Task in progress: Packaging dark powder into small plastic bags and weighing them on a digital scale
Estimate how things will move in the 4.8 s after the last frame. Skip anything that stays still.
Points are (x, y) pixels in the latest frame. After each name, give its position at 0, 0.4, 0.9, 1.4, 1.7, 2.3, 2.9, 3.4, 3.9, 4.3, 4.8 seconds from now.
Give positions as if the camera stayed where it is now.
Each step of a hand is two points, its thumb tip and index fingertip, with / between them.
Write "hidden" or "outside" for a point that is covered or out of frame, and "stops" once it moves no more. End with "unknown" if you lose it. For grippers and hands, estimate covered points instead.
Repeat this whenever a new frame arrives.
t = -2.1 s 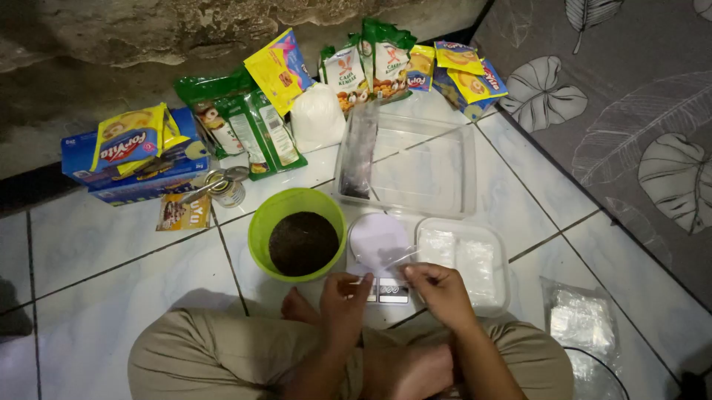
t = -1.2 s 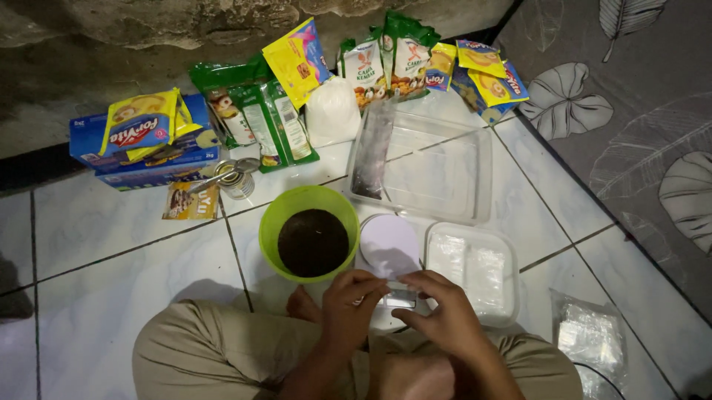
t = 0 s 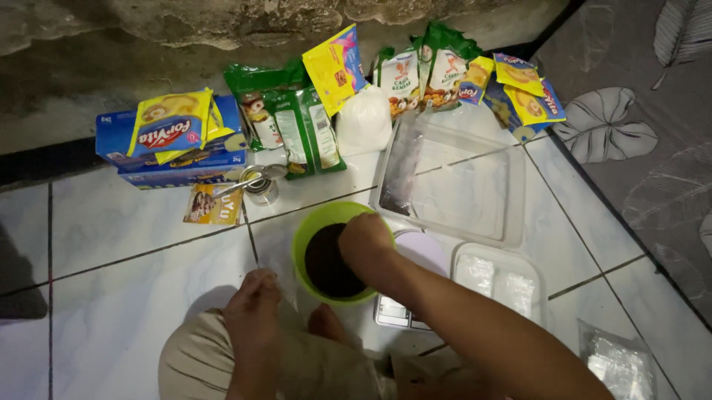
small clear plastic bag: (284, 283) (285, 281) (283, 280) (304, 272) (320, 254) (333, 247) (327, 235) (323, 248) (321, 248) (329, 247) (337, 238)
metal spoon: hidden hidden hidden (352, 260) (375, 245) (371, 233) (362, 215) (360, 232) (357, 245) (356, 253) (395, 230)
left hand: (271, 280)/(274, 280) (278, 276)/(280, 287) (275, 280)/(277, 283) (293, 271)/(292, 266) (305, 246)/(304, 245) (323, 242)/(324, 239) (313, 236)/(314, 232) (303, 251)/(305, 245) (303, 253)/(304, 247) (310, 252)/(311, 245) (321, 246)/(320, 240)
right hand: (351, 247)/(355, 247) (349, 245)/(349, 248) (346, 253)/(357, 255) (364, 254)/(377, 261) (385, 243)/(391, 242) (384, 223)/(397, 228) (403, 225)/(405, 230) (366, 245)/(365, 246) (345, 250)/(360, 248) (363, 250)/(373, 251) (411, 226)/(419, 223)

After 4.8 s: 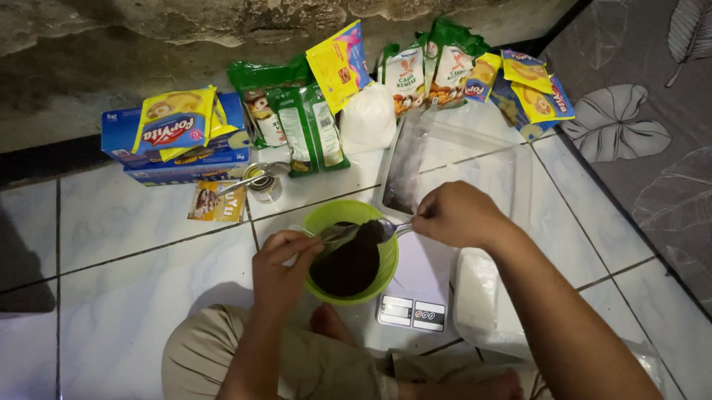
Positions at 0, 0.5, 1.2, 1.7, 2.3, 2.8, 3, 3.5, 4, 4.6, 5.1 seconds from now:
small clear plastic bag: (336, 237) (335, 237) (340, 237) (344, 238) (341, 243) (319, 259) (322, 259) (326, 259) (327, 252) (317, 260) (323, 259)
metal spoon: (395, 229) (392, 224) (401, 231) (401, 236) (397, 240) (391, 245) (393, 247) (374, 249) (348, 249) (360, 248) (367, 247)
left hand: (320, 244)/(319, 238) (319, 240)/(319, 234) (318, 233)/(323, 226) (323, 236)/(332, 228) (327, 238)/(326, 233) (295, 262)/(300, 263) (306, 261)/(307, 258) (312, 261)/(314, 256) (307, 256)/(309, 252) (301, 262)/(301, 260) (304, 262)/(303, 260)
right hand: (410, 225)/(420, 222) (412, 222)/(423, 218) (422, 233)/(432, 230) (419, 236)/(427, 237) (418, 240)/(424, 239) (418, 243)/(418, 254) (422, 244)/(418, 254) (400, 246)/(405, 256) (386, 250)/(387, 255) (354, 256)/(356, 259) (385, 244)/(389, 246)

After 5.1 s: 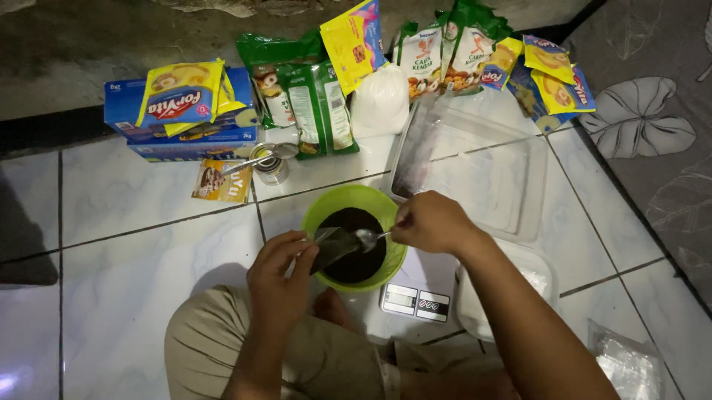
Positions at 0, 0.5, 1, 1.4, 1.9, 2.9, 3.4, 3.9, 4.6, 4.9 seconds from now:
small clear plastic bag: (332, 247) (333, 247) (331, 241) (328, 245) (346, 262) (443, 323) (441, 319) (450, 294) (431, 254) (431, 254)
metal spoon: (376, 237) (399, 224) (359, 230) (386, 208) (361, 233) stops
left hand: (312, 249)/(311, 246) (313, 248)/(313, 244) (318, 245)/(320, 240) (304, 248)/(306, 245) (316, 268)/(320, 261) (434, 336)/(439, 311) (434, 336)/(436, 309) (418, 307)/(423, 312) outside/(472, 372) outside/(479, 366)
right hand: (395, 234)/(399, 236) (423, 225)/(423, 226) (383, 222)/(397, 232) (420, 223)/(424, 223) (398, 238)/(371, 227) (470, 307)/(434, 284) (466, 311)/(449, 299) (484, 289)/(471, 288) (464, 246)/(475, 234) (463, 244)/(473, 233)

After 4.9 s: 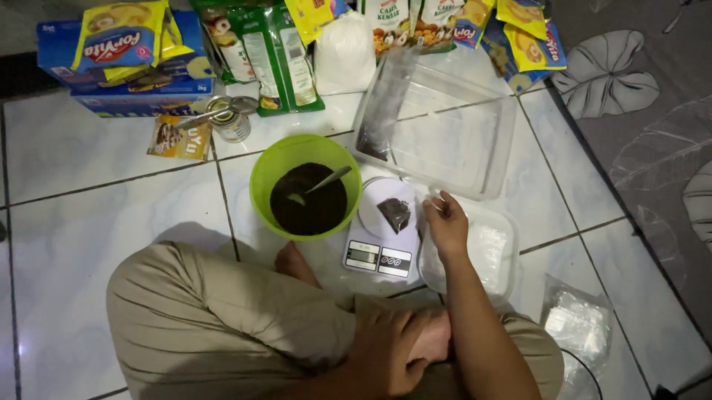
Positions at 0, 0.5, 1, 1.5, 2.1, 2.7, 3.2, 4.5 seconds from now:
small clear plastic bag: (397, 213) (397, 213) (398, 212) (392, 253) (355, 227) (347, 222) (347, 223) (351, 227)
left hand: (425, 362)/(431, 314) (423, 360)/(430, 312) (423, 360)/(431, 310) (382, 280)/(356, 233) (346, 243)/(351, 244) (342, 241)/(352, 247) (343, 245)/(352, 247) (340, 245)/(351, 236)
right hand: (427, 202)/(440, 193) (426, 203)/(437, 193) (423, 212)/(432, 194) (415, 236)/(410, 227) (352, 195)/(337, 198) (343, 194)/(335, 192) (346, 197)/(333, 193) (348, 201)/(333, 192)

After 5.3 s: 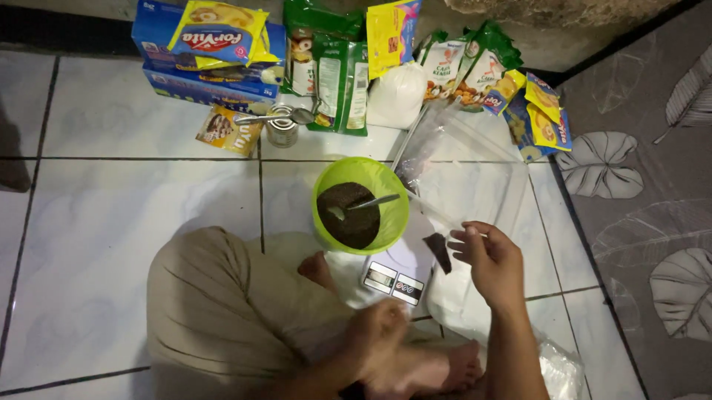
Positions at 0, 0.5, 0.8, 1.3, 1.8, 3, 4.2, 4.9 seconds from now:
small clear plastic bag: (442, 248) (415, 244) (417, 242) (417, 242) (417, 242) (407, 252) (318, 220) (318, 218)
metal spoon: (364, 204) (364, 204) (364, 204) (364, 204) (364, 204) (364, 204) (349, 207) (359, 204)
left hand: (410, 321)/(407, 309) (420, 358)/(407, 350) (420, 355)/(411, 345) (422, 353)/(404, 348) (423, 349)/(405, 345) (397, 275)/(400, 263) (272, 209)/(295, 213) (272, 208)/(292, 213)
right hand: (471, 229)/(462, 228) (445, 233)/(450, 227) (443, 240)/(457, 231) (445, 240)/(459, 231) (445, 240)/(457, 232) (443, 250)/(451, 236) (376, 215)/(371, 213) (383, 213)/(375, 208)

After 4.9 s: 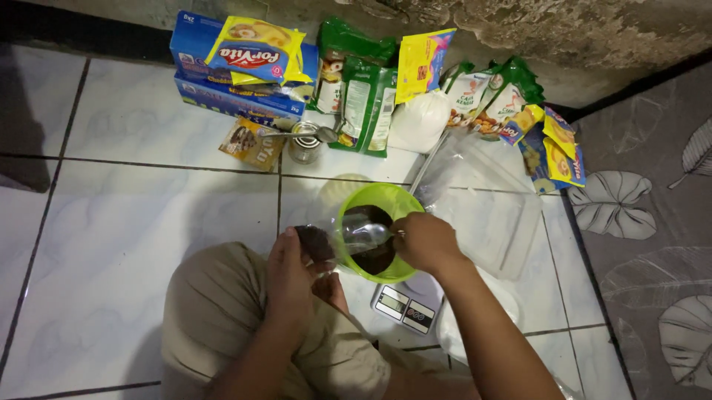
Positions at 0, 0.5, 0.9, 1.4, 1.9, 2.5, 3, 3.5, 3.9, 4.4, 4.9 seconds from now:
small clear plastic bag: (333, 241) (333, 239) (334, 239) (332, 240) (329, 240) (332, 240) (332, 241) (333, 241) (334, 242) (329, 241) (350, 272)
metal spoon: (378, 232) (407, 234) (406, 236) (378, 242) (372, 244) (398, 242) (399, 243) (406, 241) (401, 232) (402, 216) (390, 238)
left hand: (291, 231)/(311, 237) (293, 231)/(312, 238) (291, 231)/(308, 236) (291, 233)/(306, 236) (289, 231)/(304, 235) (291, 233)/(309, 239) (290, 233)/(307, 238) (291, 234)/(307, 238) (294, 232)/(307, 234) (289, 232)/(307, 237) (318, 263)/(345, 271)
right hand: (401, 242)/(392, 236) (422, 242)/(415, 237) (420, 241)/(419, 236) (396, 242)/(402, 241) (382, 247)/(385, 243) (412, 247)/(410, 243) (412, 249)/(409, 245) (421, 250)/(416, 242) (414, 240)/(412, 233) (425, 228)/(429, 233) (446, 263)/(437, 252)

